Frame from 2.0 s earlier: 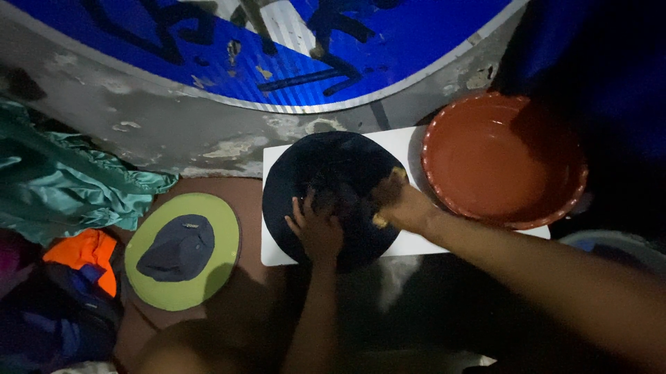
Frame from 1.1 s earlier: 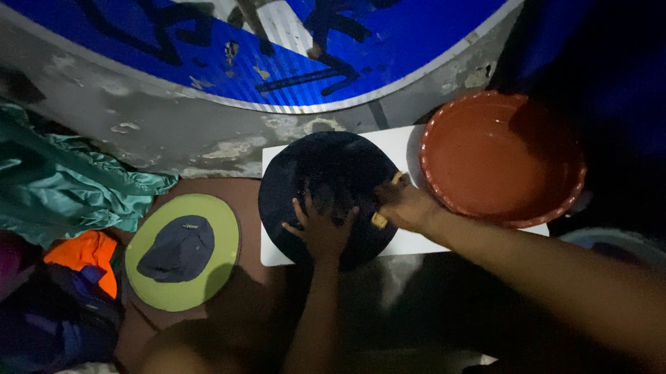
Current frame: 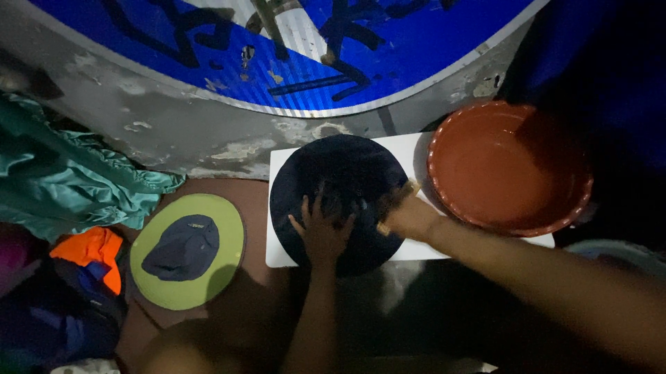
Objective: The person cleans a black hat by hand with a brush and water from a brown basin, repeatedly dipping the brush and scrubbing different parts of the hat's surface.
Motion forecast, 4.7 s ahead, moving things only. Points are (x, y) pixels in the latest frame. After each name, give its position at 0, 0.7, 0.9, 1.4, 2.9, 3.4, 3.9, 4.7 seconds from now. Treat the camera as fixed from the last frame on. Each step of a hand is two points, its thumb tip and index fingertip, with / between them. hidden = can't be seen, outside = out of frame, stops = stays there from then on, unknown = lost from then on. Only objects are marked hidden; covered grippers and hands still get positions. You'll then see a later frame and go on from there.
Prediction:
wooden scrub brush: (398, 208) (376, 247) (400, 197) (404, 199) (404, 193) (406, 197) (402, 205) (382, 236)
left hand: (354, 213)/(335, 198) (360, 212)/(335, 201) (370, 217)/(335, 199) (369, 220)/(339, 198) (362, 221)/(342, 196) (357, 216)/(329, 195) (348, 207)/(311, 195) (360, 215)/(322, 192)
right hand: (388, 224)/(390, 227) (376, 259)/(373, 256) (392, 212)/(393, 210) (391, 217)/(400, 214) (397, 204)/(400, 202) (389, 208)/(392, 204) (377, 218)/(386, 218) (369, 249)/(373, 242)

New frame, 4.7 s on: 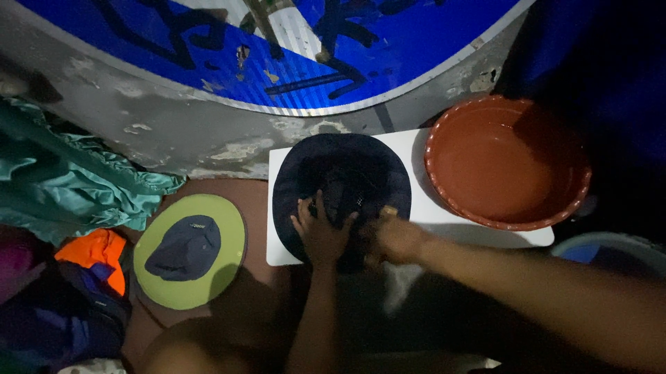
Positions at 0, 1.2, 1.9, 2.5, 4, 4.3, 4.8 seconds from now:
wooden scrub brush: (380, 236) (400, 192) (392, 214) (380, 236) (396, 210) (397, 203) (394, 215)
right hand: (367, 249)/(371, 242) (392, 215)/(395, 207) (386, 240)/(388, 240) (369, 248)/(375, 235) (392, 223)/(395, 224) (385, 216)/(381, 218) (375, 225)/(378, 223)

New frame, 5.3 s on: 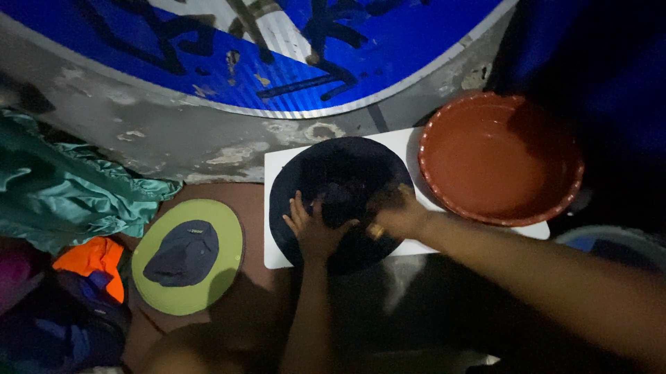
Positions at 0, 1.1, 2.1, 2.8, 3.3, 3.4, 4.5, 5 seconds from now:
wooden scrub brush: (388, 211) (388, 201) (382, 224) (390, 204) (398, 204) (377, 241) (373, 248) (376, 251)
left hand: (357, 222)/(322, 193) (349, 216)/(314, 195) (353, 221)/(315, 192) (352, 217)/(307, 196) (357, 218)/(312, 187) (353, 217)/(303, 195) (349, 216)/(307, 194) (348, 215)/(313, 192)
right hand: (378, 211)/(378, 203) (378, 202)/(373, 217) (376, 237)/(374, 236) (370, 217)/(375, 205) (382, 212)/(391, 209) (379, 239)/(382, 246) (371, 249)/(376, 253) (373, 259)/(367, 255)

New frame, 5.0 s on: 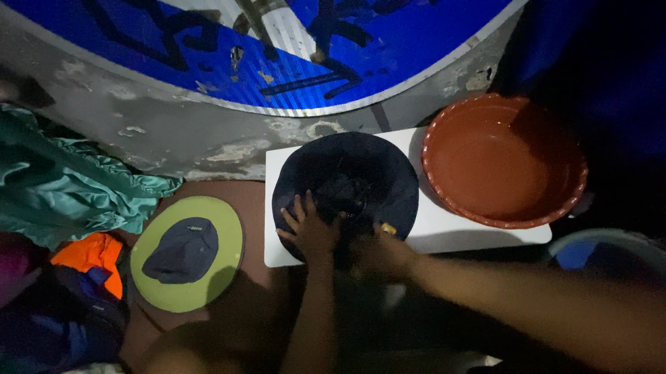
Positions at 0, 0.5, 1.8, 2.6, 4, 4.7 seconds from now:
wooden scrub brush: (373, 250) (366, 251) (388, 206) (377, 225) (366, 254) (394, 199)
left hand: (345, 214)/(309, 191) (342, 212)/(308, 191) (341, 214)/(309, 197) (336, 219)/(307, 188) (326, 222)/(307, 198) (358, 217)/(317, 193)
right hand: (370, 258)/(363, 254) (375, 262)/(360, 249) (380, 213)/(376, 214) (384, 235)/(375, 226) (365, 262)/(344, 265) (376, 212)/(376, 211)

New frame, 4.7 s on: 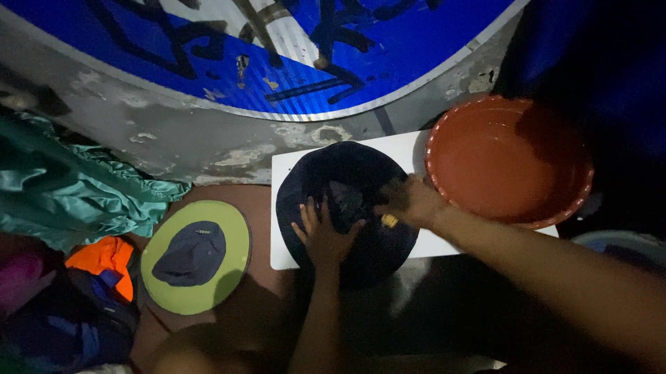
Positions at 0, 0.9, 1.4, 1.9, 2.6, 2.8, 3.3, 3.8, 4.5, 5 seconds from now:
wooden scrub brush: (401, 202) (383, 228) (432, 129) (474, 154) (375, 244) (393, 202) (390, 201) (395, 203) (385, 240) (381, 256)
left hand: (364, 221)/(324, 196) (359, 214)/(330, 198) (358, 218)/(333, 198) (354, 218)/(330, 200) (351, 219)/(330, 199) (355, 219)/(333, 198) (355, 221)/(337, 198) (354, 219)/(336, 197) (351, 221)/(336, 197) (352, 224)/(336, 200)
right hand: (383, 215)/(383, 214) (373, 227)/(371, 229) (412, 147)/(412, 129) (476, 180)/(453, 138) (393, 237)/(394, 229) (392, 222)/(389, 221) (383, 217)/(380, 219) (378, 220)/(377, 218) (376, 250)/(375, 247) (376, 255)/(374, 250)

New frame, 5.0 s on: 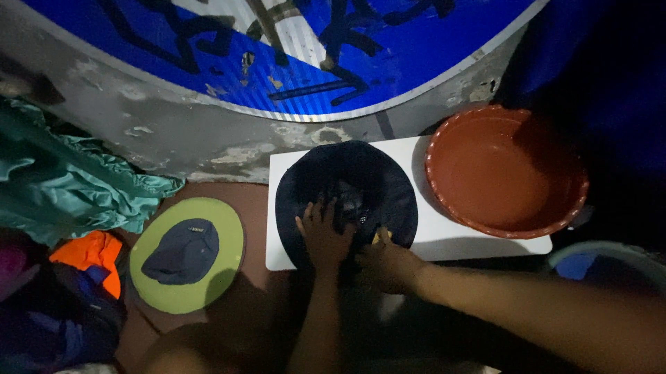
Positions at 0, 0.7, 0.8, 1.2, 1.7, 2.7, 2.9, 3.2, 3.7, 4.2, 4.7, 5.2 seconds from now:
wooden scrub brush: (376, 257) (400, 204) (391, 214) (401, 198) (392, 205) (381, 222) (376, 244) (383, 231) (382, 226) (383, 244) (377, 250) (378, 259)
left hand: (348, 224)/(333, 199) (349, 222)/(335, 199) (350, 221)/(334, 197) (349, 222)/(335, 198) (349, 220)/(333, 196) (350, 218)/(332, 196) (351, 220)/(336, 197) (351, 219)/(338, 196) (347, 214)/(328, 192) (364, 220)/(333, 192) stops
right hand: (371, 256)/(369, 251) (386, 215)/(393, 219) (386, 222)/(394, 224) (393, 205)/(397, 208) (387, 212)/(385, 202) (375, 226)/(375, 227) (384, 246)/(383, 245) (378, 241)/(377, 242) (378, 232)/(379, 233) (378, 245)/(376, 249) (369, 246)/(371, 238) (375, 258)/(370, 249)

